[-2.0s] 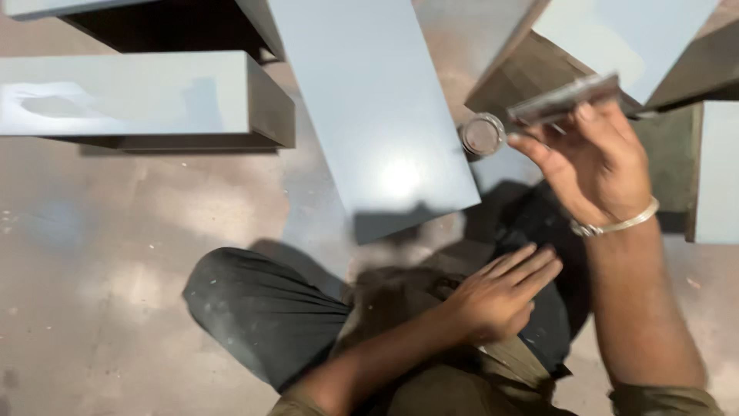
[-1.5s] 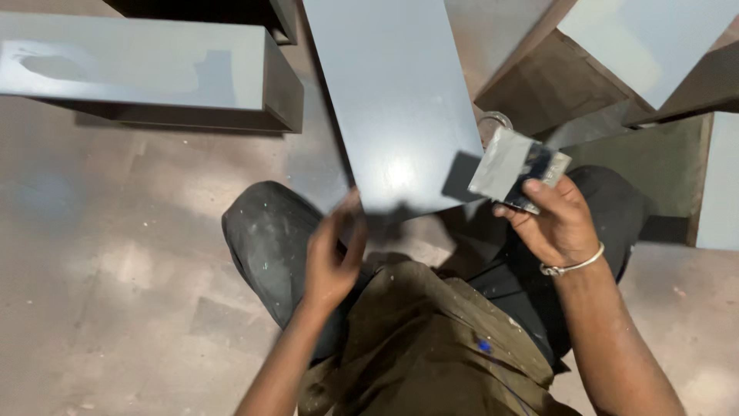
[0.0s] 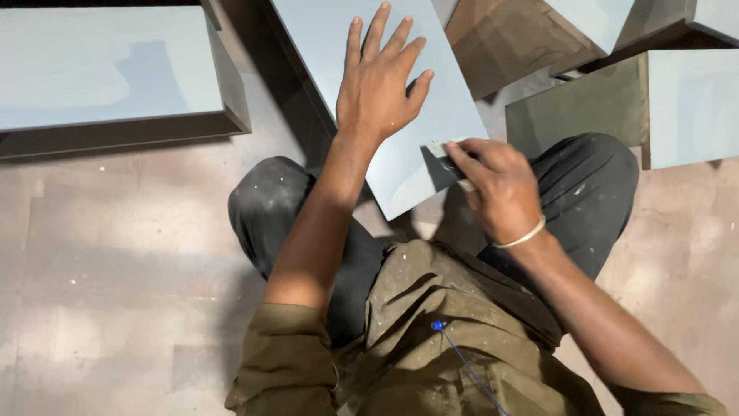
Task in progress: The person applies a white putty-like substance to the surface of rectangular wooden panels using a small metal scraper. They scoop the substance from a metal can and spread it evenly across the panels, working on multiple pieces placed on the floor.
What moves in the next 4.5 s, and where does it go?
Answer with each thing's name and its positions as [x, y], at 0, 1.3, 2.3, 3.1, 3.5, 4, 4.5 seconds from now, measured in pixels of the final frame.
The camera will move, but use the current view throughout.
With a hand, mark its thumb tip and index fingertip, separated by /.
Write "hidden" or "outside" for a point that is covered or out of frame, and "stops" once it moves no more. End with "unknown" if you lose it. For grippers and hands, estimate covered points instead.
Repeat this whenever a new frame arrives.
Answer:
small metal scraper: [453, 159] [417, 230] [489, 139] [479, 147] [492, 93] [472, 74] [512, 169]
left hand: [428, 72]/[421, 40] [421, 66]/[418, 39] [420, 70]/[419, 46] [414, 68]/[415, 49] [411, 68]/[415, 49] [396, 71]/[412, 49] [373, 52]/[367, 22]
right hand: [469, 189]/[448, 151] [450, 240]/[421, 206] [498, 162]/[471, 135] [498, 160]/[469, 139] [510, 107]/[479, 86] [504, 97]/[470, 71] [535, 172]/[501, 154]

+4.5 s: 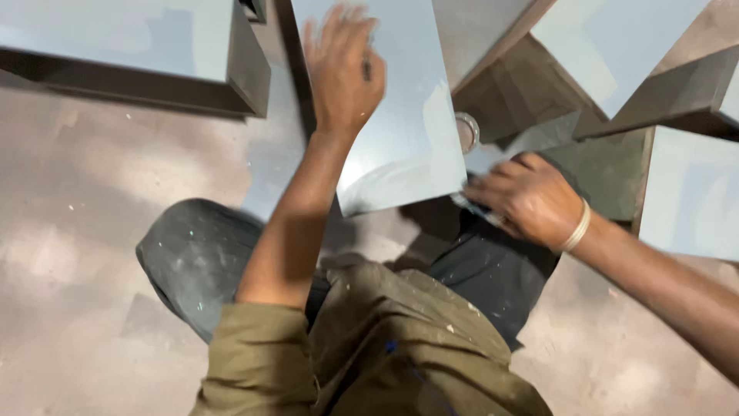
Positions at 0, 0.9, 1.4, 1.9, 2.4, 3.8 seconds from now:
small metal scraper: [476, 203] [409, 113] [414, 98] [443, 139] [439, 122] outside
left hand: [365, 61]/[363, 33] [317, 124]/[273, 94] [365, 46]/[356, 20] [362, 49]/[354, 21] [351, 52]/[347, 18] [334, 19]/[338, 21]
right hand: [499, 212]/[467, 186] [449, 131]/[407, 115] [428, 112]/[402, 83] [466, 160]/[443, 143] [469, 123]/[430, 105] [429, 0]/outside

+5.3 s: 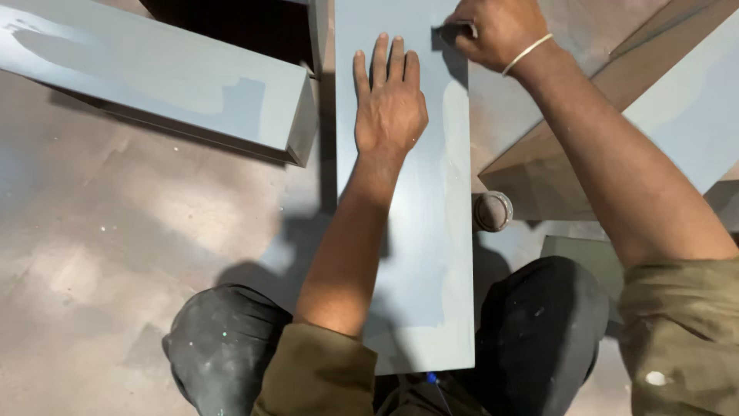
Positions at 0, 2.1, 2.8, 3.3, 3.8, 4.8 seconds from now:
small metal scraper: [457, 29] hidden [463, 31] [459, 12] [469, 206] [484, 319]
left hand: [413, 89]/[408, 53] [416, 91]/[412, 57] [416, 93]/[412, 56] [414, 91]/[412, 57] [411, 86]/[410, 56] [411, 121]/[423, 97]

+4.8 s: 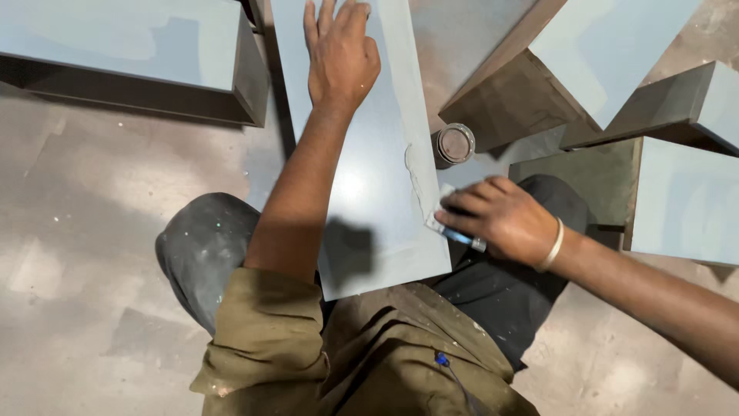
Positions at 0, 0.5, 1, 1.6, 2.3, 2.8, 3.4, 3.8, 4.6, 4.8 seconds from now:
small metal scraper: [454, 222] [430, 210] [495, 228] [471, 96] outside outside outside outside outside outside
left hand: [357, 42]/[365, 14] [359, 43]/[360, 24] [390, 112]/[390, 63] [360, 61]/[331, 21] outside outside outside outside outside outside
right hand: [473, 218]/[433, 203] [446, 217]/[425, 195] [507, 245]/[483, 220] [472, 105]/[464, 83] outside outside outside outside outside outside

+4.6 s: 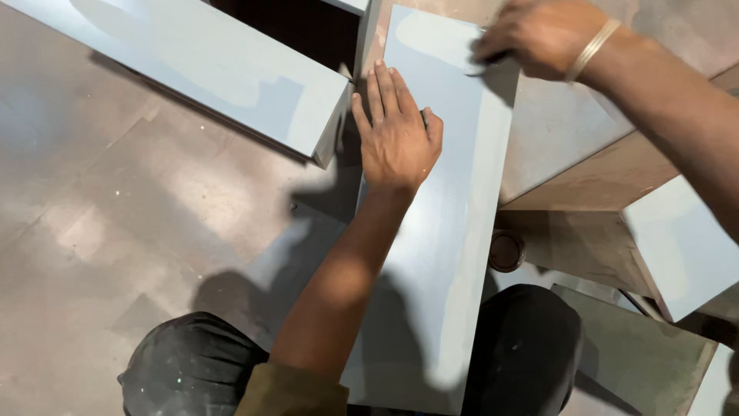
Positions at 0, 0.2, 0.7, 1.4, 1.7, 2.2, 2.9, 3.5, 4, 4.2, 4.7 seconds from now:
small metal scraper: [490, 61] [535, 61] [464, 145] [462, 184] [410, 205] [420, 178] [395, 275] [401, 269] [456, 320] hidden hidden
left hand: [424, 111]/[388, 71] [422, 111]/[388, 71] [395, 104]/[387, 64] [396, 101]/[386, 64] [344, 146]/[360, 129] [335, 173]/[362, 160] [339, 166]/[368, 151] [347, 172]/[368, 154] [384, 187]/[391, 167] [490, 241]/[488, 213] [647, 407]/[651, 365]
right hand: [518, 41]/[476, 47] [569, 45]/[529, 48] [494, 155]/[452, 137] [475, 187]/[463, 172] [440, 215]/[400, 195] [418, 194]/[410, 176] [424, 306]/[392, 276] [406, 285]/[399, 260] [406, 318]/[393, 294] [409, 308]/[400, 284] [582, 384]/[595, 365]

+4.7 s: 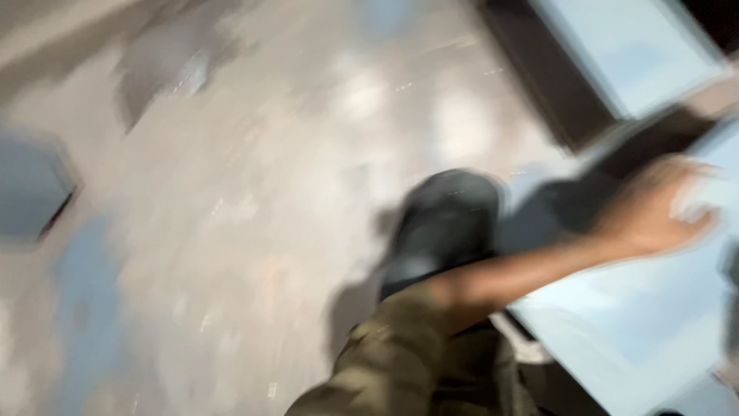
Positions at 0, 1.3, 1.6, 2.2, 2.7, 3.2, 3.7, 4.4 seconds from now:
small metal scraper: hidden [703, 225] [688, 244] hidden hidden hidden hidden hidden
round metal putty can: hidden [519, 147] [573, 185] hidden hidden hidden hidden hidden
left hand: [711, 213]/[703, 168] [533, 174]/[532, 117] [591, 206]/[595, 139] unknown
right hand: [615, 204]/[624, 179] [689, 251]/[707, 231] [663, 272]/[697, 256] unknown

